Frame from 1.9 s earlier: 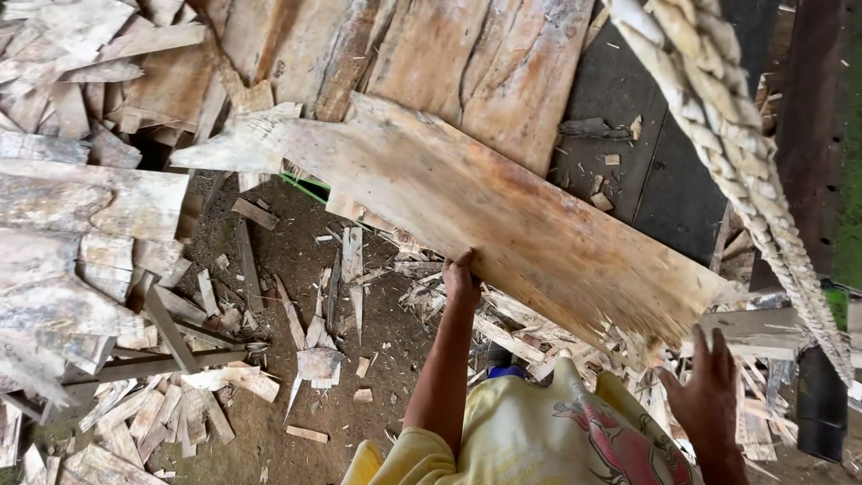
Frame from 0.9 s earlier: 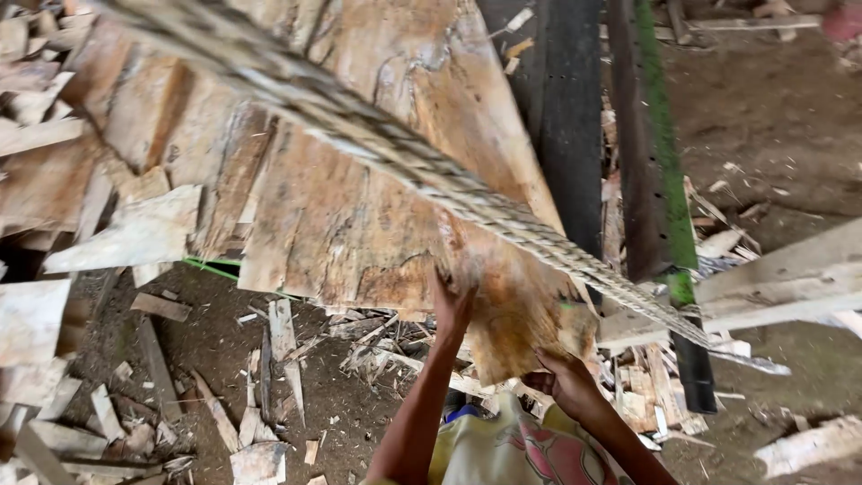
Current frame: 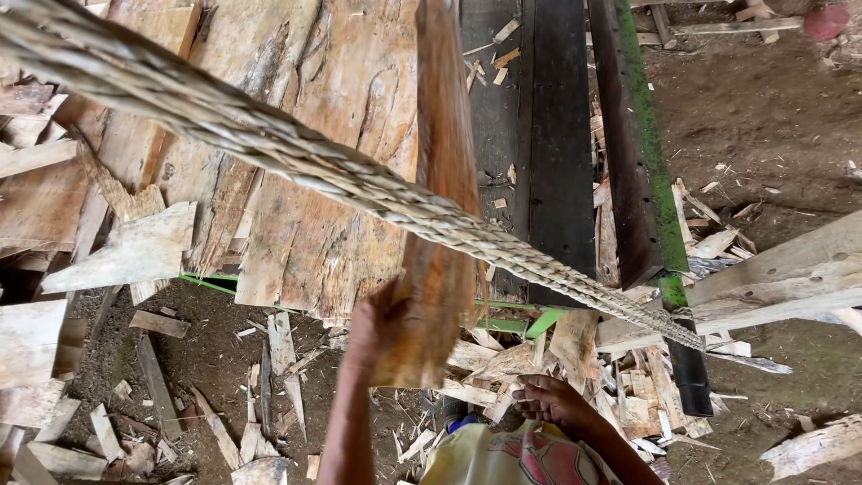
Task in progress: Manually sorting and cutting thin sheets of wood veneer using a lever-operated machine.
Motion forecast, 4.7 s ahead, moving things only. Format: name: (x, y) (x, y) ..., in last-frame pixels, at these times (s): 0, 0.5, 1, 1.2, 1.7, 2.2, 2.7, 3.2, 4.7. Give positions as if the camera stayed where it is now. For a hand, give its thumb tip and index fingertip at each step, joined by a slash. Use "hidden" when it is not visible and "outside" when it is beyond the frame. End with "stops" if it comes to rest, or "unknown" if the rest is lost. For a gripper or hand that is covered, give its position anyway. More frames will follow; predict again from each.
long orange-tan veneer sheet: (442, 195) (403, 215) (400, 221) (387, 233) (395, 213) (370, 210) (417, 216) (413, 213) (557, 183)
green cutter lever with blade and black handle: (644, 162) (644, 162) (644, 162) (644, 162) (667, 163) (643, 185) (673, 183) (621, 199) (669, 184)
left hand: (397, 299)/(406, 281) (257, 325)/(258, 298) (430, 271)/(444, 270) (419, 257)/(433, 258) (431, 264)/(440, 257) (399, 253)/(390, 243) (427, 251)/(423, 247) (425, 255)/(425, 253) (495, 290)/(496, 286)
right hand: (529, 386)/(519, 381) (563, 383)/(549, 379) (663, 361)/(647, 353) (708, 353)/(678, 339) (664, 364)/(675, 334) (645, 373)/(663, 352) (712, 371)/(708, 339) (601, 382)/(617, 370) (650, 362)/(651, 347)

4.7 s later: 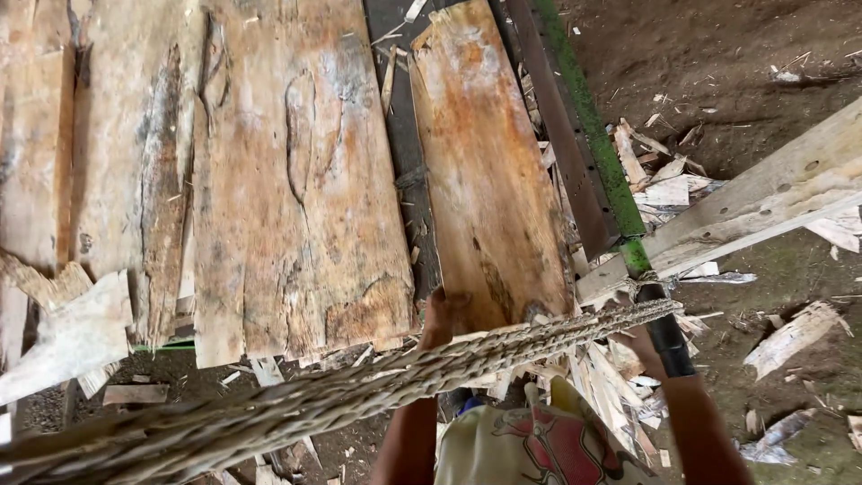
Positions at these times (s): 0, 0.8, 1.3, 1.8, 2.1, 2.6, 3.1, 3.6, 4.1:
long orange-tan veneer sheet: (485, 168) (476, 152) (475, 174) (467, 173) (476, 163) (474, 156) (474, 156) (475, 148) (478, 165)
green cutter lever with blade and black handle: (586, 141) (558, 147) (546, 179) (552, 165) (558, 154) (570, 147) (551, 158) (554, 136) (559, 156)
left hand: (459, 289)/(459, 285) (463, 254)/(458, 250) (465, 261)/(459, 256) (456, 267)/(449, 255) (485, 273)/(468, 256) (769, 396)/(785, 321) (664, 383)/(659, 336) (477, 270)/(431, 258) (449, 248)/(441, 246)
right hand: (617, 314)/(616, 298) (607, 332)/(619, 307) (589, 347)/(603, 329) (603, 346)/(612, 320) (603, 343)/(611, 319) (613, 349)/(617, 338) (608, 347)/(614, 338) (608, 331)/(613, 326) (613, 320)/(615, 323)

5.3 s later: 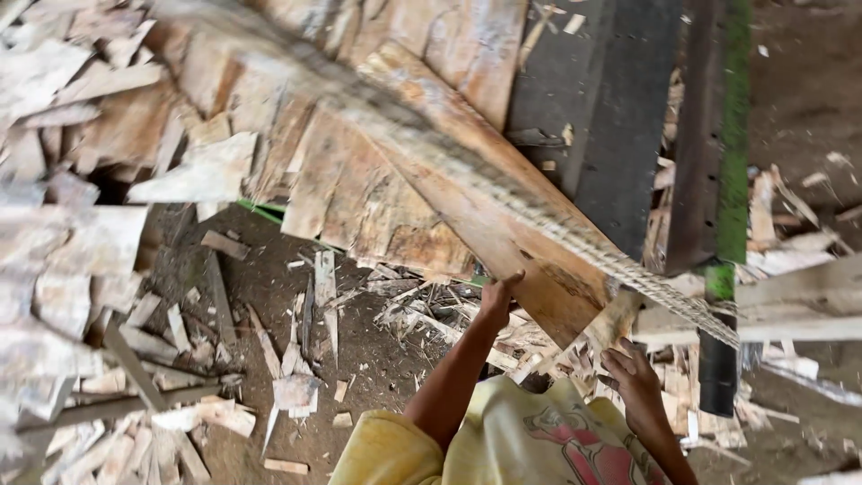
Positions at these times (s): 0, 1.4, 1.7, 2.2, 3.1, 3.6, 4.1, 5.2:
long orange-tan veneer sheet: (485, 202) outside stops
pale pointed veneer piece: (205, 172) (205, 172) (205, 172) (205, 172) (205, 172) (205, 172) (205, 172) (305, 167)
wide veneer sheet with oval crack: (431, 54) (431, 54) (431, 54) (422, 101) (424, 95) (431, 101) (427, 104) (455, 105)
left hand: (522, 273)/(517, 275) (90, 318)/(69, 347) (301, 313)/(304, 313) (345, 239)/(352, 246) (340, 215)/(350, 214) (369, 218)/(371, 221) (287, 207)/(265, 215) (300, 194)/(301, 181)
right hand: (608, 350)/(615, 338) (239, 330)/(217, 313) (381, 288)/(384, 263) (467, 296)/(489, 264) (455, 279)/(483, 250) (352, 197)/(391, 172) (366, 237)/(387, 225) (384, 227)/(406, 206)

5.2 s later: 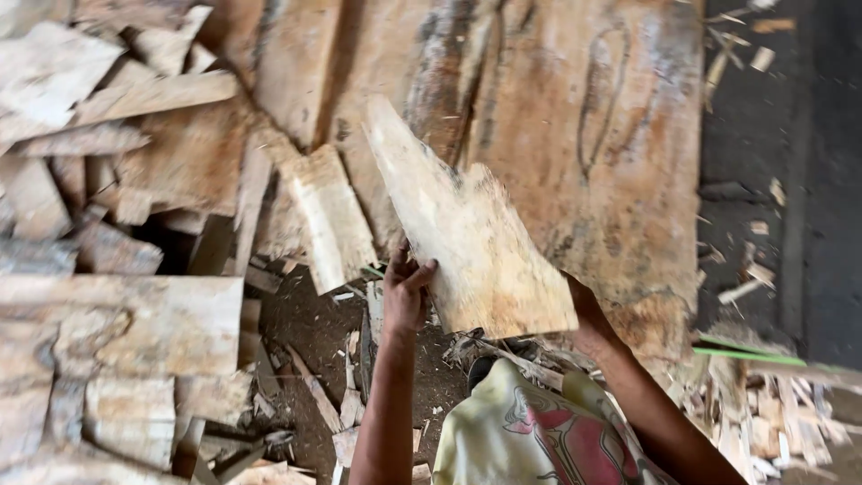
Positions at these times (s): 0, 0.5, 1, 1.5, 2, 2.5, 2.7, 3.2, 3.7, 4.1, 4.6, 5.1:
pale pointed veneer piece: (471, 242) (717, 320) (830, 333) outside (856, 241) (807, 255) (781, 289) (809, 268) (821, 255) (829, 257) (828, 265) outside
left hand: (429, 263)/(407, 239) (621, 319)/(605, 288) (726, 333)/(705, 308) (757, 284)/(739, 271) (747, 262)/(732, 246) (699, 268)/(700, 251) (680, 275)/(681, 258) (703, 244)/(707, 232) (708, 243)/(710, 226) (744, 283)/(717, 281) (733, 284)/(724, 286) (775, 365)/(754, 355)
right hand: (540, 299)/(547, 266) (700, 382)/(700, 366) outside outside outside outside outside outside (853, 410)/outside outside outside (845, 396)/(840, 389)

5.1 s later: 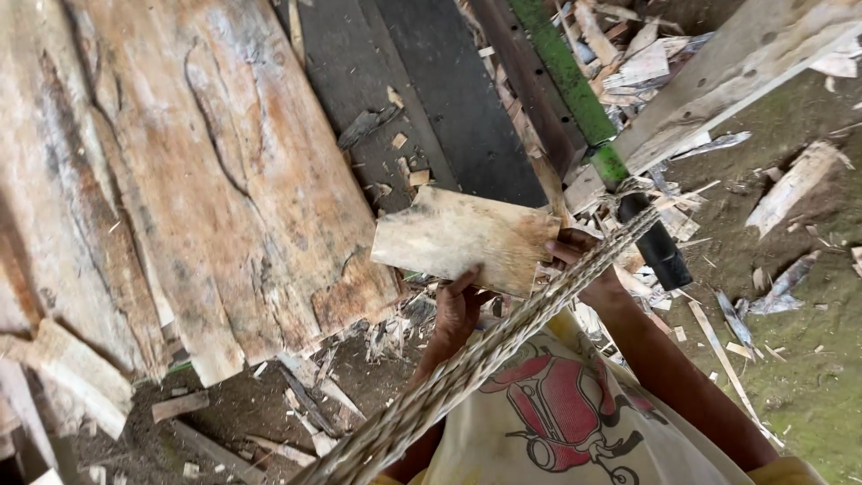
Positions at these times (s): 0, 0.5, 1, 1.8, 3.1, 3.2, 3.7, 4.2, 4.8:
pale pointed veneer piece: (465, 240) (436, 257) (375, 293) outside stops
wide veneer sheet with oval crack: (229, 162) (229, 162) (229, 162) (229, 162) (240, 165) (247, 148) (264, 127) stops
small veneer scrap with thin tail: (81, 375) (81, 375) (81, 375) (81, 375) (81, 375) (81, 375) (92, 367) (93, 351) (188, 291)
left hand: (472, 267)/(475, 256) (439, 281)/(437, 272) (403, 326)/(394, 311) (150, 358)/(138, 349) (240, 340)/(245, 334) (239, 335)/(243, 330) (171, 371)/(181, 366) (178, 362)/(185, 354) (241, 368)/(251, 349)
right hand: (553, 246)/(554, 239) (529, 257)/(525, 251) (448, 280)/(444, 277) (379, 311)/(385, 299) (398, 315)/(387, 259) (405, 306)/(390, 255) (421, 268)/(414, 216) (418, 258)/(413, 204) (265, 296)/(282, 270)

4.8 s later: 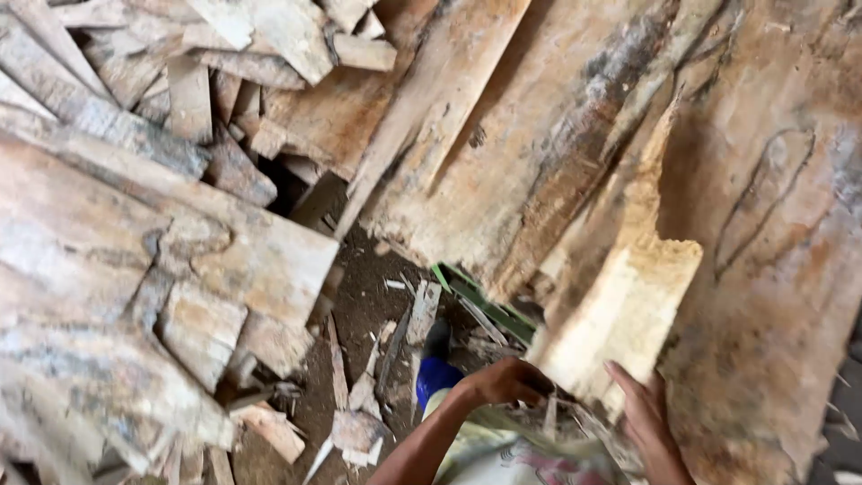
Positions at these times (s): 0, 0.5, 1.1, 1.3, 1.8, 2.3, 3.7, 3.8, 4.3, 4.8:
narrow curled veneer strip: (451, 88) (451, 88) (486, 12) (535, 41) (697, 101) hidden (765, 281) (765, 281) hidden hidden
frayed veneer sheet with dark bark streak: (552, 141) (552, 141) (552, 141) (552, 141) (552, 141) (552, 141) (551, 148) (568, 150) (656, 225) (648, 204)
left hand: (543, 380)/(549, 369) (392, 160)/(363, 157) (439, 199)/(446, 191) (502, 231)/(509, 221) (392, 170)/(359, 171) (377, 161)/(359, 170) (423, 238)/(420, 241) (428, 248)/(425, 250) (479, 288)/(473, 292) (365, 186)/(336, 184)
right hand: (616, 365)/(635, 361) (546, 302)/(562, 296) (469, 227)/(481, 221) (505, 200)/(523, 201) (707, 306)/(722, 290) unknown

